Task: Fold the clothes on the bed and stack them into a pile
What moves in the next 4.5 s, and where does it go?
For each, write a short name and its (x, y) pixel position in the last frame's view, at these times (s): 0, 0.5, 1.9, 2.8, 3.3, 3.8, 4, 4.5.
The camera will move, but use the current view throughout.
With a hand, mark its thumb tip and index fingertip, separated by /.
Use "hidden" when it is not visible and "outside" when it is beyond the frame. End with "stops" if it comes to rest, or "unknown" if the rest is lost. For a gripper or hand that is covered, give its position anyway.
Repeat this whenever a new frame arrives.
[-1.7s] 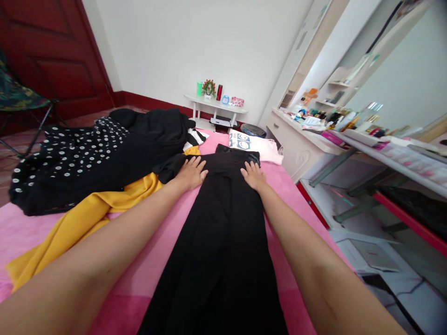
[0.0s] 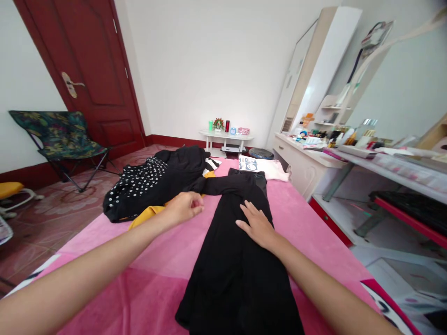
black top with leather panel: (237, 244) (237, 241) (242, 236) (243, 216) (249, 221) (246, 219) (247, 219) (246, 236)
left hand: (204, 210)/(203, 209) (203, 180)/(196, 180) (257, 292)/(262, 298) (264, 229)/(261, 234) (255, 224)/(250, 203) (255, 223)/(250, 202) (255, 224)/(250, 202) (239, 208)/(240, 200)
right hand: (238, 223)/(239, 206) (241, 216)/(239, 208) (254, 206)/(252, 198) (256, 183)/(257, 179) (249, 180)/(246, 182) (244, 179)/(241, 178) (241, 174)/(239, 176) (238, 185)/(235, 179)

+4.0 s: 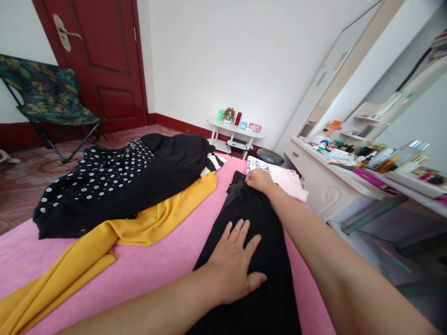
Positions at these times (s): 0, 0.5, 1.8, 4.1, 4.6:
black top with leather panel: (248, 247) (244, 275) outside (247, 252) (266, 184)
left hand: (267, 281)/(262, 236) (245, 243)/(247, 229) (245, 324)/(234, 322) (236, 203)/(227, 192) (253, 151)/(249, 142)
right hand: (250, 184)/(247, 185) (244, 198)/(241, 189) outside/(303, 329) (276, 221)/(283, 218) (318, 165)/(321, 160)

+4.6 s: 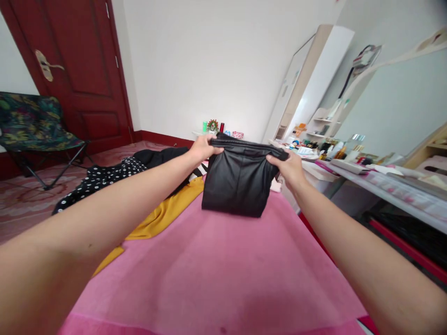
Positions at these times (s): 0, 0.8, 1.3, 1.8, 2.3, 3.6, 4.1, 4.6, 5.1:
black top with leather panel: (237, 179) (229, 215) stops
left hand: (223, 155)/(220, 149) (225, 177)/(232, 174) (231, 192)/(230, 183) (230, 195)/(227, 186) (225, 197)/(218, 188) stops
right hand: (266, 160)/(270, 157) (250, 167)/(247, 157) (228, 185)/(232, 181) (227, 188)/(233, 184) (227, 198)/(236, 190) (230, 182)/(231, 180) (233, 182)/(231, 182) (248, 180)/(244, 179) (241, 182)/(240, 183)

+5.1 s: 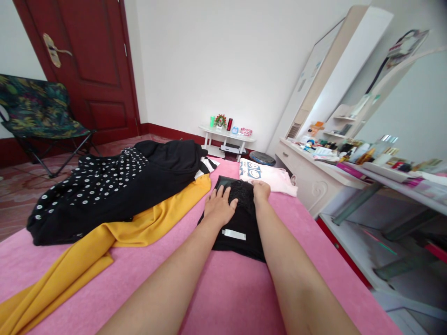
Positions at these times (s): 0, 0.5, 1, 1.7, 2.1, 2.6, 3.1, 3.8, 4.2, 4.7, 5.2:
black top with leather panel: (237, 217) (238, 217) (238, 217) (240, 229) (246, 224) (246, 222) (259, 224) (239, 216) (233, 222) (232, 223) (235, 223)
right hand: (253, 181)/(252, 183) (266, 181)/(264, 182) (256, 178)/(256, 182) (242, 206)/(247, 209) (268, 182)/(274, 176) (270, 220)/(276, 213) unknown

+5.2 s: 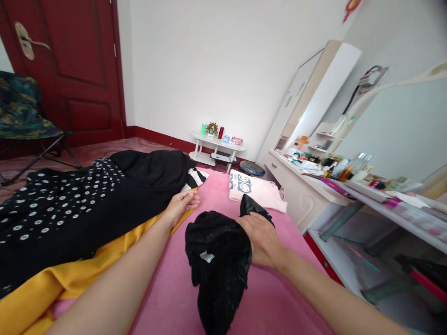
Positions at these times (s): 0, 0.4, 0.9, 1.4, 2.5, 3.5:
black top with leather panel: (223, 253) (254, 171) (254, 182) (257, 182) (258, 186) (258, 186)
black top with polka-dot sleeves: (63, 219) (63, 219) (63, 219) (63, 219) (63, 219) (98, 207)
left hand: (196, 194)/(198, 194) (201, 197)/(202, 197) (203, 199)/(203, 199) (202, 200)/(204, 200) (204, 207)/(206, 203) (136, 191)/(139, 178)
right hand: (240, 237)/(236, 224) (266, 180)/(265, 157) (263, 195)/(258, 184) (246, 184)/(246, 181) (248, 213)/(256, 208) (239, 225)/(245, 217)

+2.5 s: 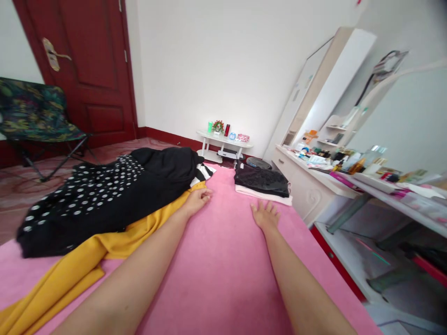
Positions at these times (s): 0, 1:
black top with polka-dot sleeves: (91, 203) (125, 195)
left hand: (213, 197)/(214, 194) (156, 180)/(158, 170)
right hand: (254, 204)/(262, 200) (245, 214)/(251, 208)

